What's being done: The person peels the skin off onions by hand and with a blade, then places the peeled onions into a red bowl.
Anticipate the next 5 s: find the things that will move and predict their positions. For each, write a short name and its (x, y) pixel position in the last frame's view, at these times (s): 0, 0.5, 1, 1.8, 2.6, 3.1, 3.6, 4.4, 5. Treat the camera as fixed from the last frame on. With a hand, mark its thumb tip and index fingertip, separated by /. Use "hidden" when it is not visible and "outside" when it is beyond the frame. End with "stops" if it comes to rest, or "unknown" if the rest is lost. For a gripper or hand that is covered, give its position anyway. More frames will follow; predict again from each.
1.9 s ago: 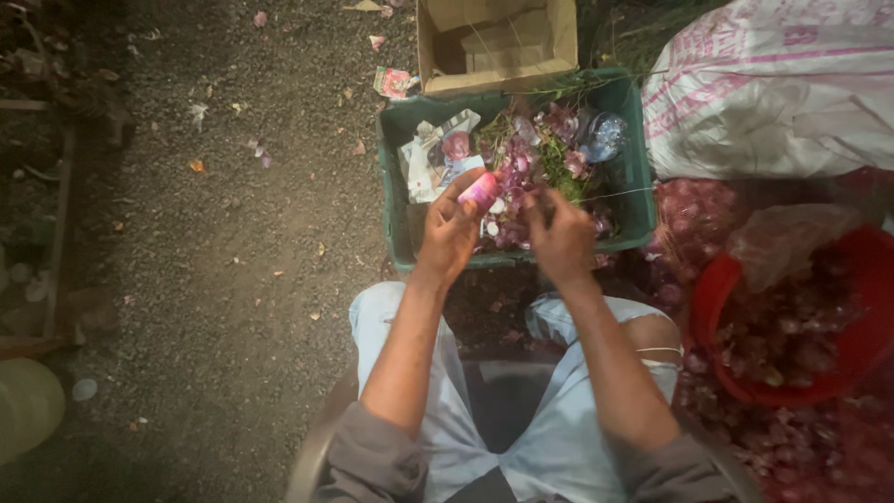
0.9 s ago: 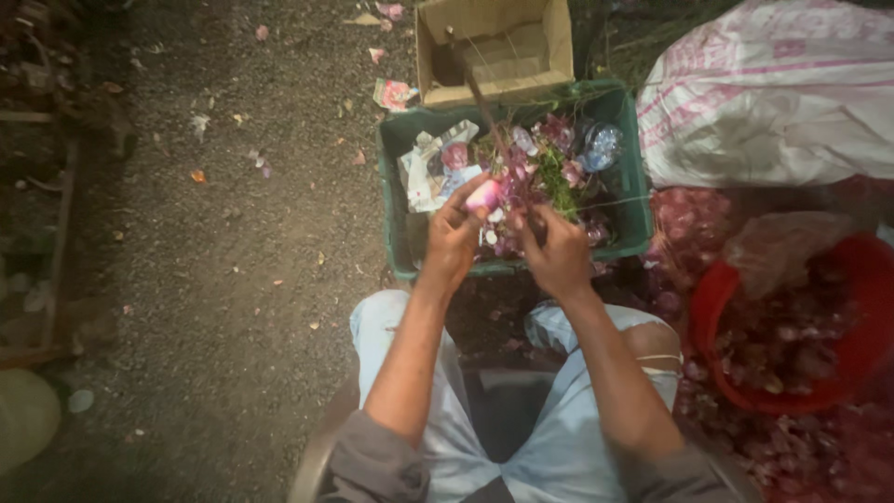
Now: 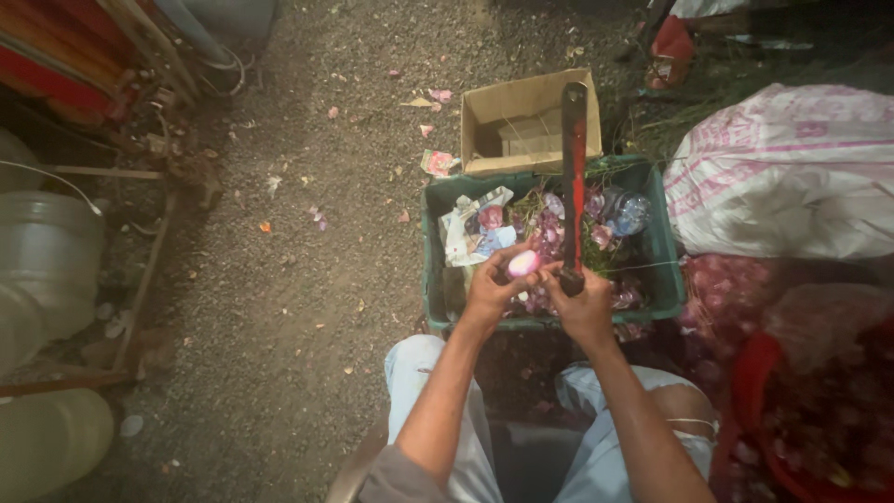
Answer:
long knife with red and black blade: (574, 196) (521, 239) (530, 214) (520, 211) (502, 265) (510, 243) (577, 195) (587, 193) (573, 197)
small trimmed red onion: (524, 264) (513, 256) (514, 256) (505, 254) (490, 251) (501, 255) (520, 271) (516, 267) (496, 250)
left hand: (534, 279)/(527, 248) (523, 271)/(512, 242) (520, 269)/(515, 241) (516, 273)/(506, 238) (508, 268)/(483, 234) (515, 276)/(495, 243) (523, 292)/(517, 257) (518, 281)/(519, 249) (498, 268)/(489, 234)
right hand: (543, 273)/(546, 270) (530, 287)/(534, 270) (541, 278)/(542, 274) (530, 284)/(532, 276) (536, 313)/(538, 293) (514, 293)/(521, 278) (534, 281)/(537, 269) (544, 271)/(545, 272) (511, 294)/(516, 287)

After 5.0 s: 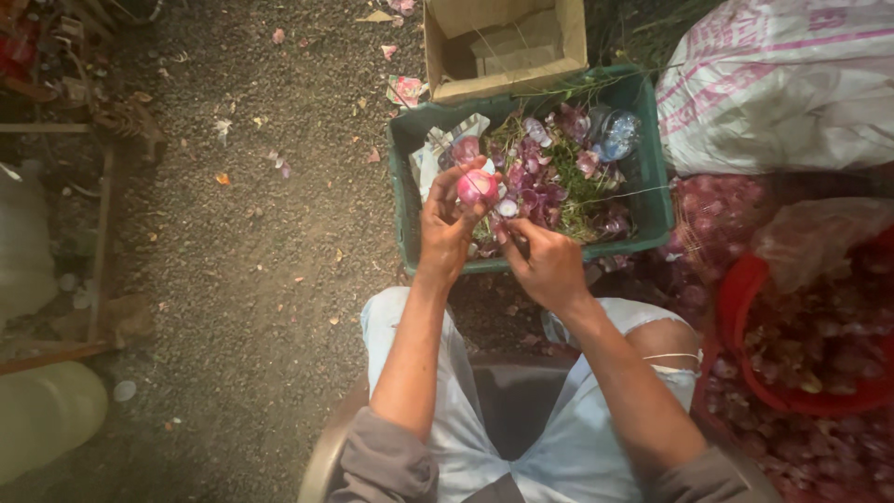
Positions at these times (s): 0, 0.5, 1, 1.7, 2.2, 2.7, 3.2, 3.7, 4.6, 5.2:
long knife with red and black blade: (563, 115) (549, 120) (575, 103) (572, 100) (574, 109) (574, 114) (570, 112) (582, 113) (571, 117) (520, 128)
small trimmed red onion: (478, 187) (497, 200) (509, 208) (503, 208) (503, 208) (502, 210) (498, 209) (507, 210) (501, 209) (475, 199)
left hand: (481, 207)/(469, 170) (502, 224)/(493, 183) (515, 232)/(506, 191) (512, 232)/(500, 193) (511, 232)/(499, 193) (511, 234)/(497, 195) (509, 234)/(495, 195) (516, 232)/(502, 195) (509, 235)/(495, 196) (491, 216)/(467, 183)
right hand: (500, 234)/(505, 226) (520, 221)/(526, 207) (524, 217)/(530, 208) (519, 217)/(525, 209) (521, 215)/(525, 206) (519, 221)/(525, 209) (518, 217)/(522, 208) (527, 216)/(530, 209) (519, 219)/(524, 211) (521, 226)/(513, 229)

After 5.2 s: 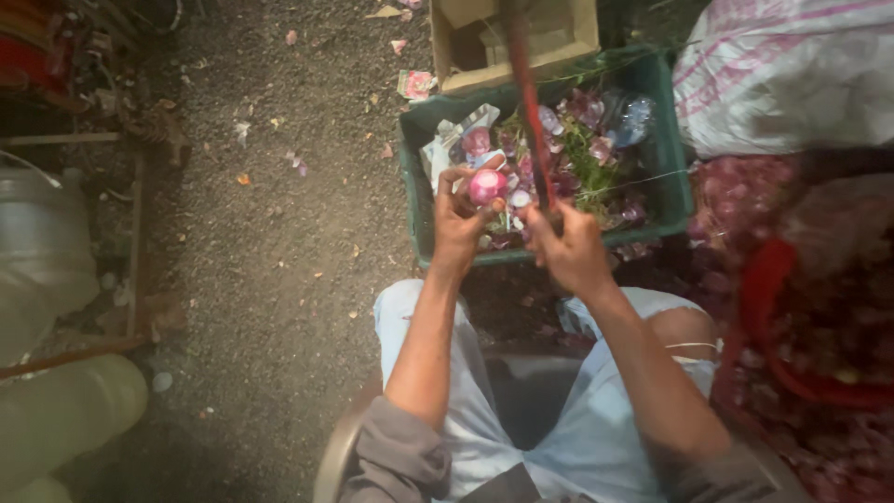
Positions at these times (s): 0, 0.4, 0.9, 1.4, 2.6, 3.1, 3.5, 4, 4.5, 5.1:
long knife with red and black blade: (531, 115) (478, 154) (573, 114) (577, 107) (585, 118) (571, 90) (577, 102) (560, 105) (551, 113) (471, 161)
small trimmed red onion: (486, 187) (482, 184) (504, 191) (516, 199) (511, 201) (525, 205) (512, 199) (485, 191) (511, 198) (481, 181)
left hand: (502, 204)/(478, 172) (501, 205)/(473, 176) (513, 214)/(494, 178) (523, 225)/(511, 184) (524, 226)/(508, 188) (533, 224)/(518, 194) (525, 224)/(502, 188) (499, 207)/(477, 180) (512, 211)/(506, 181) (482, 192)/(471, 170)
right hand: (532, 214)/(525, 218) (519, 244)/(527, 241) (536, 209)/(544, 195) (538, 207)/(542, 191) (538, 210)/(540, 201) (550, 205)/(553, 206) (534, 208)/(537, 197) (540, 210)/(546, 209) (522, 218)/(533, 189) (511, 233)/(521, 236)

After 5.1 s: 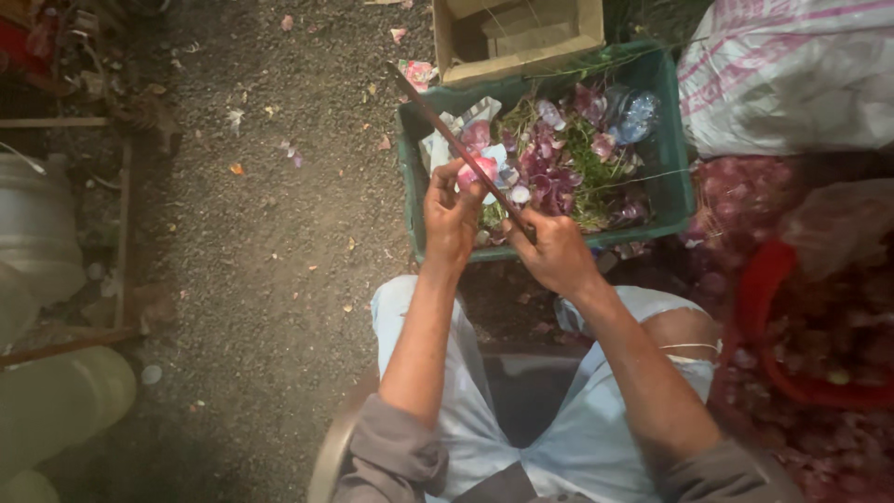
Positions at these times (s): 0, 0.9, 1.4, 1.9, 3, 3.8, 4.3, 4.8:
long knife with red and black blade: (465, 154) (572, 110) (573, 100) (576, 94) (535, 95) (503, 115) (516, 108) (603, 63)
small trimmed red onion: (476, 175) (512, 197) (515, 197) (520, 203) (509, 203) (509, 203) (508, 201) (512, 196)
left hand: (477, 186)/(465, 163) (523, 222)/(507, 186) (518, 217)/(506, 181) (520, 216)/(520, 179) (526, 218)/(518, 171) (515, 211)/(508, 185) (518, 211)/(513, 177) (517, 210)/(513, 175)
right hand: (507, 226)/(517, 230) (532, 205)/(531, 182) (539, 198)/(540, 191) (551, 182)/(560, 160) (533, 208)/(535, 203) (519, 222)/(523, 186) (532, 210)/(534, 196) (559, 180)/(575, 148)

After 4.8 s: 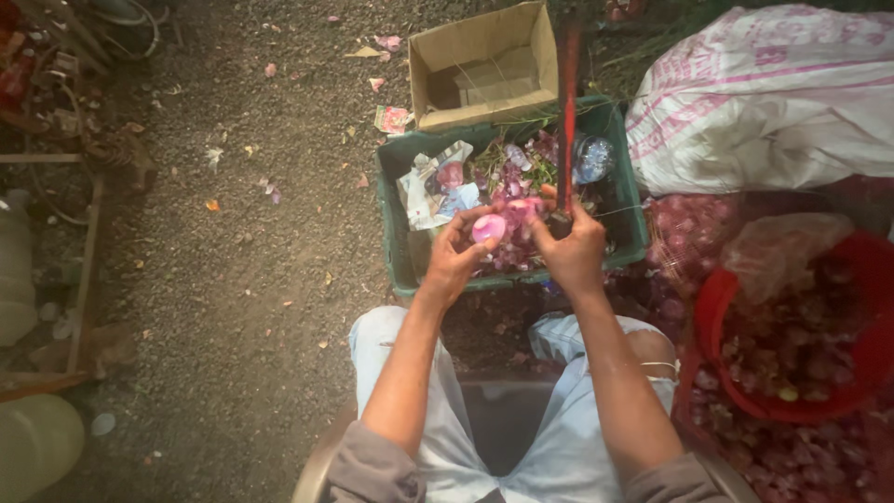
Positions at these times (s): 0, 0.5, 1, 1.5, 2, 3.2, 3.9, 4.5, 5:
long knife with red and black blade: (567, 119) (495, 144) (520, 136) (556, 126) (635, 130) (536, 163) (541, 155) (546, 149) (533, 166)
small trimmed red onion: (489, 229) (489, 233) (483, 229) (490, 238) (494, 236) (496, 237) (496, 238) (495, 235) (512, 241)
left hand: (494, 242)/(489, 211) (495, 244)/(492, 215) (487, 239)/(483, 213) (484, 248)/(496, 218) (499, 253)/(498, 214) (502, 257)/(497, 221) (505, 259)/(501, 219) (505, 255)/(500, 215) (513, 255)/(506, 213)
right hand: (531, 216)/(545, 188) (509, 235)/(510, 224) (508, 227)/(516, 225) (527, 221)/(531, 223) (566, 204)/(564, 204) (499, 247)/(506, 229) (513, 236)/(514, 225) (522, 226)/(519, 219) (511, 241)/(510, 231)

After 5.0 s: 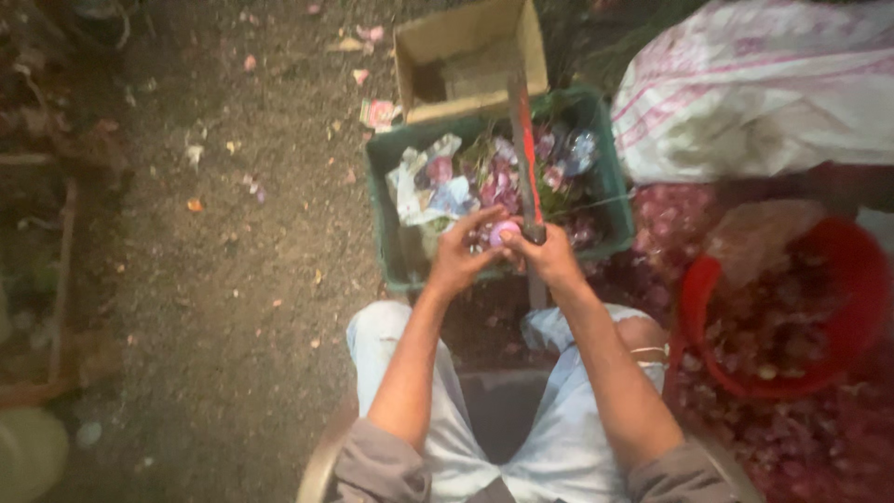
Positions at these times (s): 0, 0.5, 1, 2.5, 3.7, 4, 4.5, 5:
long knife with red and black blade: (525, 161) outside hidden (808, 333) (818, 285) (814, 335) (818, 359) (820, 386)
left hand: (505, 248)/(499, 207) (503, 237)/(504, 219) (715, 303)/(714, 302) (723, 300)/(722, 290) (759, 334)/(749, 297) (745, 327)/(727, 287) (770, 337)/(765, 321) (747, 309)/(737, 304)
right hand: (504, 235)/(502, 225) outside (725, 383)/(741, 376) (736, 344)/(741, 347) (767, 319)/(743, 312) (744, 351)/(750, 348) (759, 371)/(802, 381) (773, 382)/(794, 391)

